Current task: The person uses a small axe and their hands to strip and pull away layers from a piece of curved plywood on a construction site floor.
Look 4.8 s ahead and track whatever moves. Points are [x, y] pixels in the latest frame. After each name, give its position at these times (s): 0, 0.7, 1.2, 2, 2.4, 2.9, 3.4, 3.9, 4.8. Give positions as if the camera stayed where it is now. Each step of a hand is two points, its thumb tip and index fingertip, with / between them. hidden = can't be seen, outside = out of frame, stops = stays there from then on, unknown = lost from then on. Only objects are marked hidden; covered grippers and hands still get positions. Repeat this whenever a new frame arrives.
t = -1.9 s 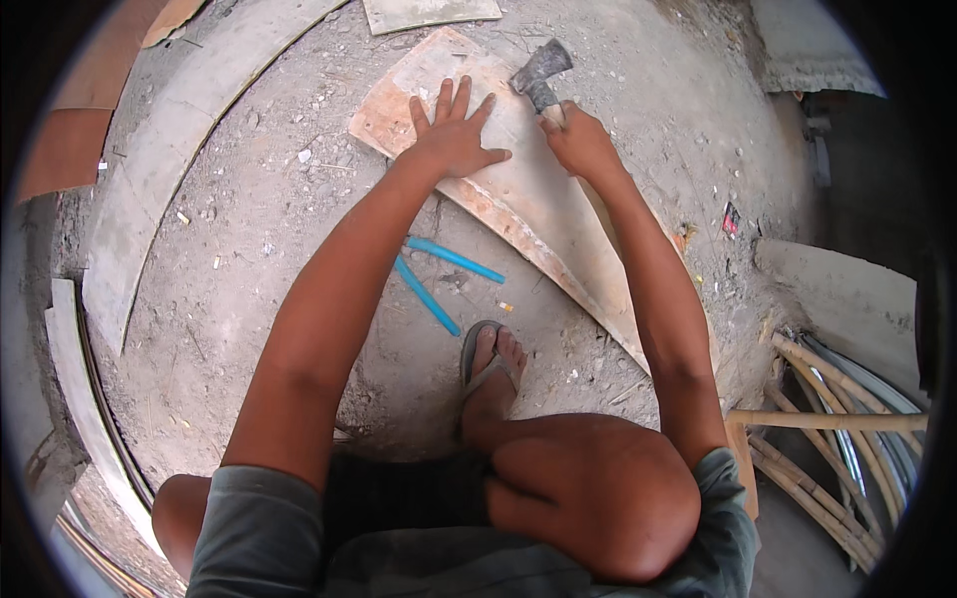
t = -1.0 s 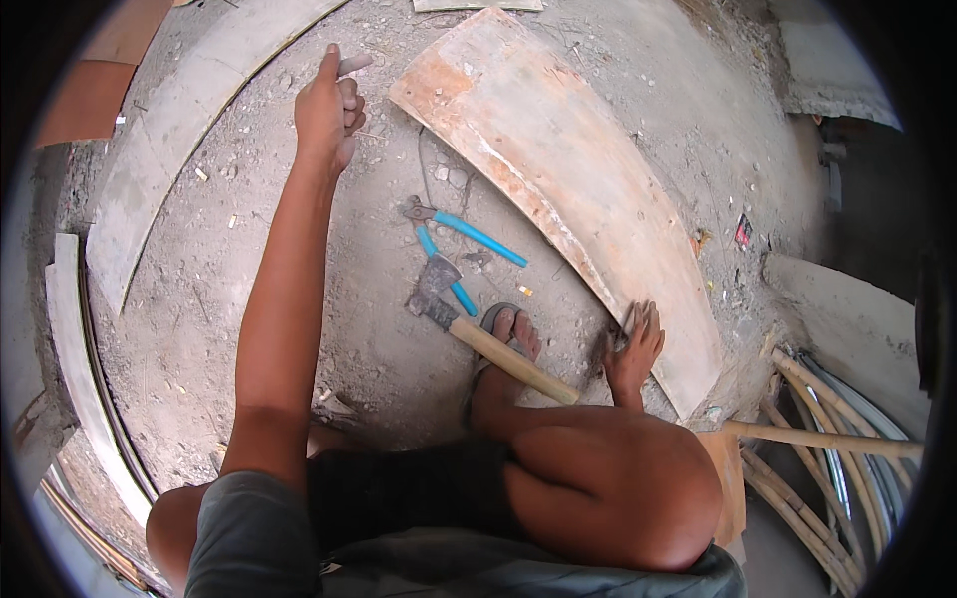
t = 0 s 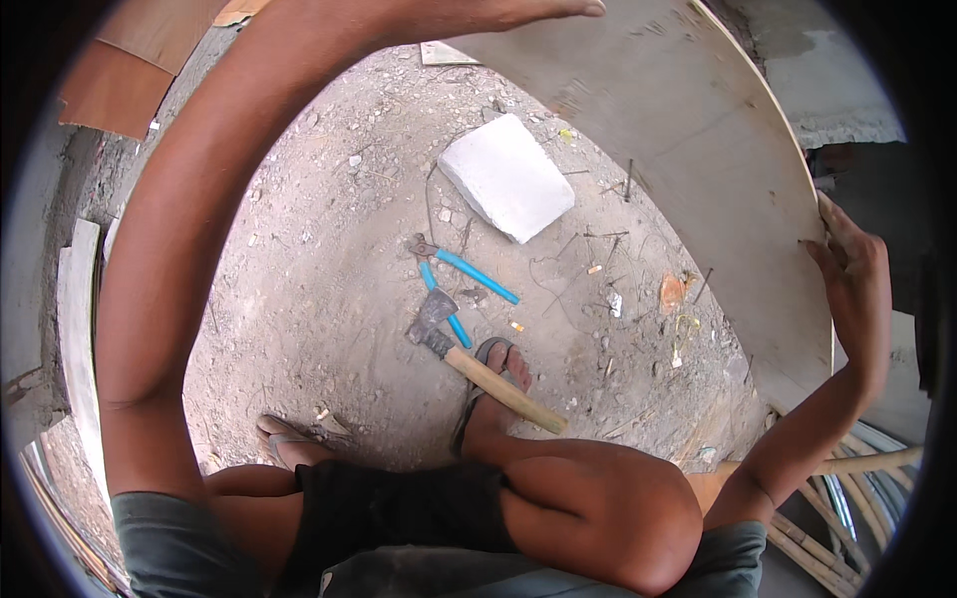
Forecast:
plywood plank with orange stains: [688, 135] [338, 99] [324, 177] [323, 135] [340, 122] [327, 133] [316, 137] stops
rusty nail: hidden [224, 253] [303, 313] [259, 259] [273, 314] [270, 329] stops
rusty nail: [628, 179] [628, 179] [628, 179] [628, 179] [628, 179] [388, 134] [377, 141] [380, 144] [369, 148]
left hand: outside [256, 118]/[239, 117] [295, 172]/[279, 172] [282, 161]/[270, 142] [281, 160]/[270, 136] [271, 162]/[261, 142] [265, 164]/[255, 143] stops
right hand: [818, 249]/[818, 199] outside [333, 341]/[352, 310] [265, 264]/[278, 274] [281, 306]/[288, 290] [419, 138]/[441, 139] [418, 149]/[433, 146] [422, 155]/[430, 154] [418, 164]/[426, 162]

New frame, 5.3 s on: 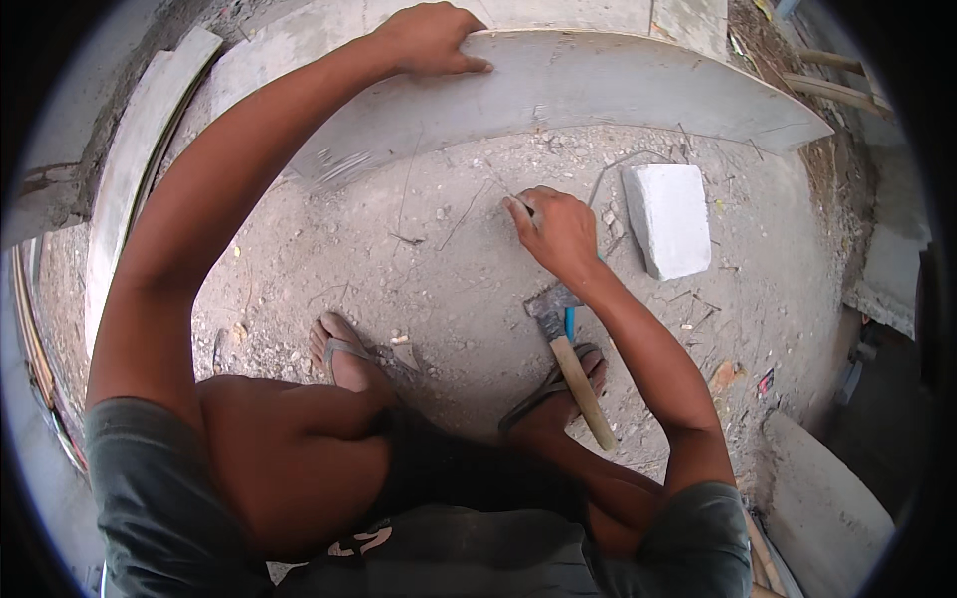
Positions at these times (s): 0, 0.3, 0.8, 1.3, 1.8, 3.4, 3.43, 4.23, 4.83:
plywood plank with orange stains: [538, 82] [531, 79] [524, 85] [453, 97] [453, 111] [479, 120] [481, 120] [480, 108] [486, 99]
rusty nail: [685, 135] [685, 135] [685, 135] [685, 135] [546, 150] [543, 156] [549, 158] [500, 265] hidden
left hand: [479, 67]/[465, 39] [474, 69]/[452, 38] [463, 66]/[456, 44] [246, 165]/[247, 137] [295, 155]/[265, 111] [463, 94]/[435, 80] [464, 97]/[436, 83] [457, 90]/[428, 75] [453, 91]/[431, 70]
right hand: [510, 202]/[522, 203] [409, 249]/[413, 236] [623, 262]/[631, 249] [734, 265]/[746, 252] [526, 151]/[524, 172] [538, 182]/[544, 187] [543, 181]/[548, 188] [506, 257]/[510, 262] [727, 229]/[737, 227]

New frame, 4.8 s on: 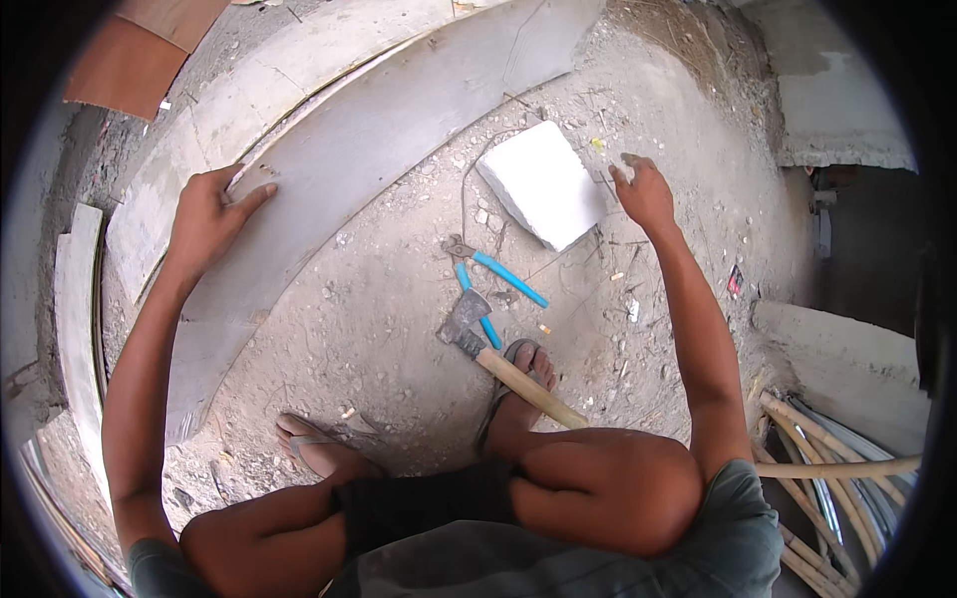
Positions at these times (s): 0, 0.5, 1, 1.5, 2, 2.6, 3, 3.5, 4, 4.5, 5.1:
plywood plank with orange stains: [336, 157] [416, 167] [458, 150] [457, 134] [448, 137] [379, 156] [311, 239] [129, 312] [72, 354] stops
pale plywood plank with nails: [254, 87] [254, 87] [254, 87] [254, 87] [254, 87] [254, 87] [254, 87] [254, 87] [254, 87] [237, 111] [192, 136]
rusty nail: [517, 100] [538, 165] [538, 163] [529, 155] [469, 254] hidden hidden hidden hidden hidden hidden
left hand: [272, 190]/[253, 176] [236, 246]/[216, 247] [388, 148]/[369, 105] [418, 110]/[388, 94] [419, 108]/[388, 89] [417, 116]/[384, 91] [443, 189]/[391, 158] [98, 251]/[87, 234] [108, 313]/[95, 293] [139, 265]/[130, 279] [103, 362]/[120, 384]
right hand: [613, 166]/[626, 158] [540, 158]/[541, 166] [527, 167]/[531, 179] [527, 164]/[542, 178] [493, 236]/[504, 245] [662, 191]/[672, 187] [705, 145]/[688, 146] [463, 67]/[489, 55] [388, 284]/[398, 244] [424, 309]/[428, 293] [405, 90]/[410, 110]

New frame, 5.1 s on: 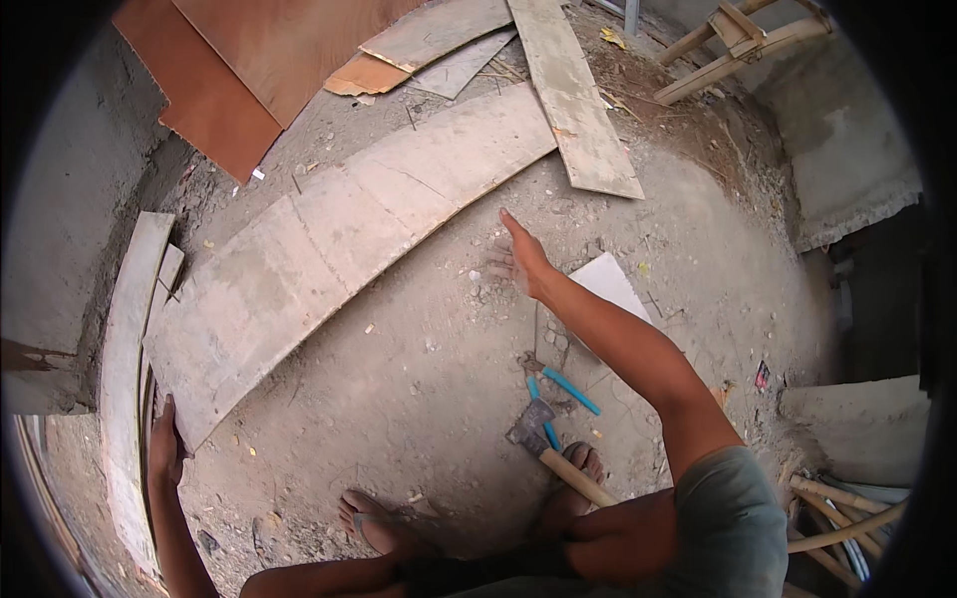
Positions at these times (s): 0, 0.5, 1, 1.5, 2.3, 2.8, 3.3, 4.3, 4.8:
small axe with wooden handle: [561, 466] [561, 466] [561, 466] [561, 466] [561, 466] [641, 433] [700, 353] [688, 287] [686, 274]
pale plywood plank with nails: [341, 232] [459, 323] [587, 363] [626, 394] [524, 305] [508, 318] [511, 349] hidden hidden
left hand: [173, 392]/[185, 418] [130, 505]/[127, 497] [142, 490]/[148, 490] [141, 465]/[151, 467] [520, 348]/[530, 298] [526, 359]/[559, 332] [559, 404]/[588, 383] unknown
right hand: [499, 219]/[498, 234] [382, 223]/[385, 214] [276, 418]/[276, 399] [431, 429]/[426, 431] [552, 481]/[549, 453] [637, 453]/[634, 431] [679, 361]/[687, 348] [680, 297]/[689, 290] [680, 281]/[689, 272]

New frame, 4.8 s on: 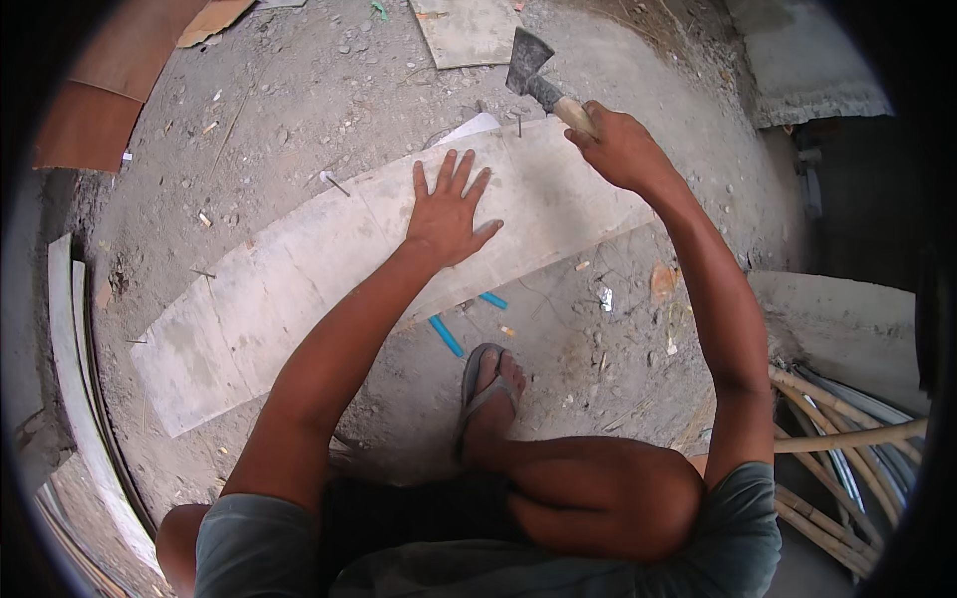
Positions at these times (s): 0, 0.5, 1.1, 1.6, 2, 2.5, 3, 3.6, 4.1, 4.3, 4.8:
small axe with wooden handle: [574, 117] [579, 110] [602, 98] [589, 139] [597, 127] [580, 177] [566, 196] [559, 272] [589, 260] [651, 229] [659, 210]
pale plywood plank with nails: hidden [398, 250] hidden hidden hidden hidden [398, 244] [407, 243] [423, 241] [478, 222] [465, 213]
right hand: [573, 130]/[588, 120] [573, 134]/[589, 123] [579, 110]/[600, 102] [567, 149]/[587, 143] [575, 141]/[592, 132] [569, 177]/[585, 167] [551, 214]/[565, 208] [528, 261]/[533, 263] [570, 242]/[575, 245] [639, 207]/[642, 212] [648, 192]/[651, 197]

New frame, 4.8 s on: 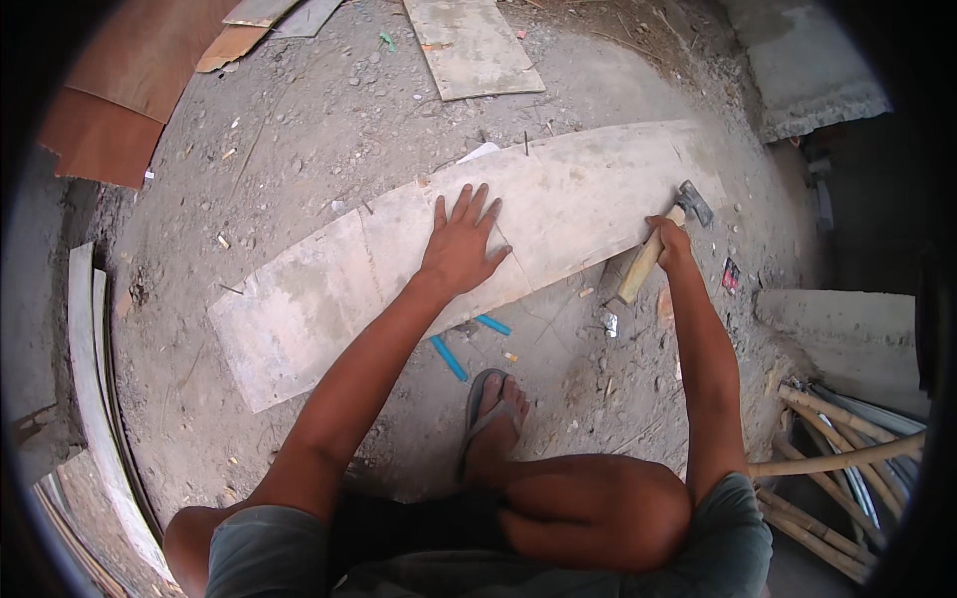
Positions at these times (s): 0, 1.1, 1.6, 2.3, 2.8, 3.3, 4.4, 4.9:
small axe with wooden handle: [664, 233] [583, 118] [597, 114] [577, 149] [592, 118] [606, 135] [571, 287] [655, 248]
pale plywood plank with nails: [471, 242] [453, 259] [454, 259] [455, 259] [451, 261] [454, 259] [462, 249] [517, 268]
left hand: [506, 249]/[493, 203] [514, 227]/[496, 178] unknown
right hand: [651, 216]/[655, 221] [577, 130]/[595, 119] [580, 128]/[598, 118] [571, 159]/[587, 149] [575, 132]/[597, 121] [580, 139]/[603, 131] [553, 265]/[559, 267] [638, 222]/[645, 219]

